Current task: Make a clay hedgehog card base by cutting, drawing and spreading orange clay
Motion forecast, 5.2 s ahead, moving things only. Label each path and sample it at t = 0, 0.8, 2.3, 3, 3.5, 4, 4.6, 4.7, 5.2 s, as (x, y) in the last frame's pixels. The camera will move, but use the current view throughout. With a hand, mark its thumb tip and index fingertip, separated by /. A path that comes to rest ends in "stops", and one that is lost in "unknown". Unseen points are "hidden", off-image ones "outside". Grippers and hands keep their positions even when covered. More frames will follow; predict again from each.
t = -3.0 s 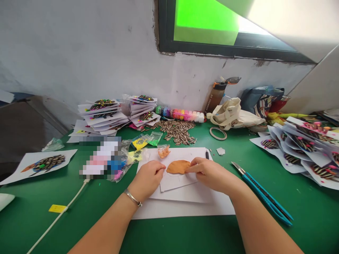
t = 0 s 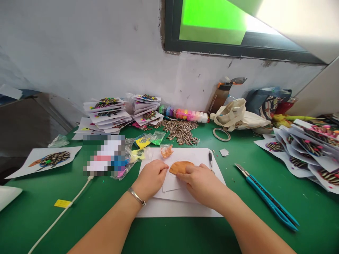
right hand: (191, 180)/(179, 181) (188, 183)/(178, 184) (184, 184)/(171, 176) (183, 181)/(174, 177) (181, 182)/(171, 174) (185, 179)/(176, 176) (185, 181)/(175, 177) (186, 178)/(176, 175) (188, 177)/(178, 177)

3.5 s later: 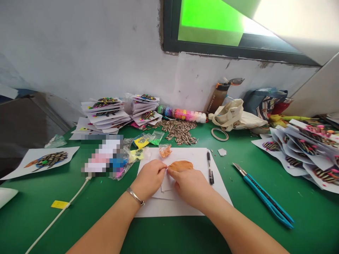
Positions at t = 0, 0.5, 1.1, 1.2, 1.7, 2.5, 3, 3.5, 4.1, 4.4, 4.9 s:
small white paper card: (169, 182) (170, 182) (169, 182) (171, 182) (172, 181) (175, 181) stops
right hand: (180, 182)/(169, 174) (184, 179)/(175, 176) (183, 180)/(173, 177) (185, 177)/(174, 175) (187, 177)/(177, 176) (186, 174)/(175, 166) (189, 172)/(177, 160) (190, 171)/(178, 161) (195, 173)/(181, 161) stops

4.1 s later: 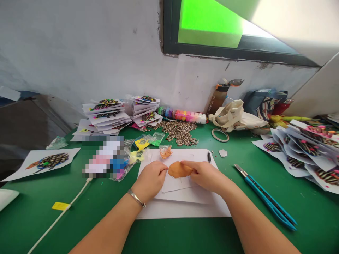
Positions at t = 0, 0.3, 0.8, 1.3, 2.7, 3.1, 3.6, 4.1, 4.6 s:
right hand: (195, 174)/(182, 162) (195, 173)/(181, 161) (195, 174)/(181, 161) (195, 174)/(182, 161) (195, 172)/(185, 163) (198, 170)/(187, 162) (199, 172)/(187, 162) (199, 171)/(188, 164) (193, 169)/(185, 162)

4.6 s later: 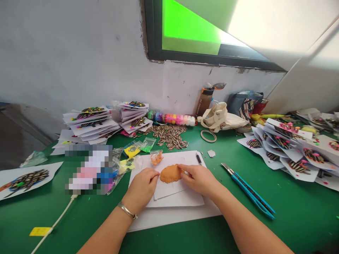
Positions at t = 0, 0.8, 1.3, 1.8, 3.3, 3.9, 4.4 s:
orange clay patch: (171, 174) (170, 174) (170, 174) (168, 175) (164, 175) (165, 176) (172, 173)
small white paper card: (171, 186) (170, 187) (169, 187) (168, 188) (163, 188) (164, 189) (171, 186)
right hand: (185, 173)/(177, 166) (177, 177)/(175, 165) (176, 179)/(173, 166) (174, 178)/(173, 169) (166, 180)/(164, 171) (167, 179)/(166, 171) (189, 187)/(182, 171)

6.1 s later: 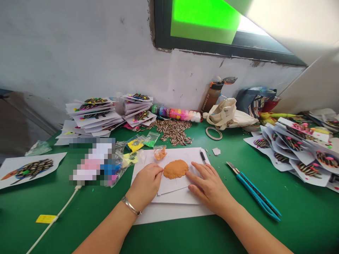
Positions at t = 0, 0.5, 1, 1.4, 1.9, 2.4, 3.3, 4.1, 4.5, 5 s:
small white paper card: (174, 182) (174, 182) (174, 182) (171, 183) (170, 183) (166, 183) (166, 183) (169, 183) (169, 184) (175, 182)
right hand: (192, 184)/(187, 174) (190, 187)/(184, 174) (186, 187)/(180, 174) (184, 191)/(178, 178) (181, 192)/(174, 175) (174, 195)/(168, 174) (168, 194)/(166, 169) (176, 178)/(178, 159) (176, 176)/(179, 160) (190, 174)/(187, 158)

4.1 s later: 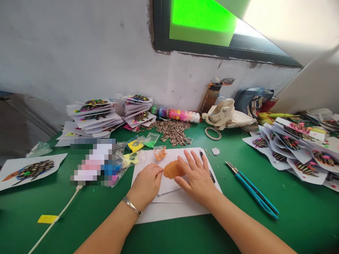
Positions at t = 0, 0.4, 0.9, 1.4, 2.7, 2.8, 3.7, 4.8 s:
small white paper card: (169, 183) (169, 184) (175, 182) (179, 180) (176, 181) stops
left hand: (160, 171)/(166, 172) (160, 171)/(165, 173) (160, 171)/(166, 173) (171, 180)/(170, 163) (162, 178)/(168, 169) (162, 178)/(167, 170) (164, 174)/(168, 169) (167, 176)/(171, 170)
right hand: (176, 178)/(178, 160) (176, 176)/(178, 160) (190, 174)/(187, 158) (188, 172)/(180, 157) (194, 134)/(190, 135) unknown

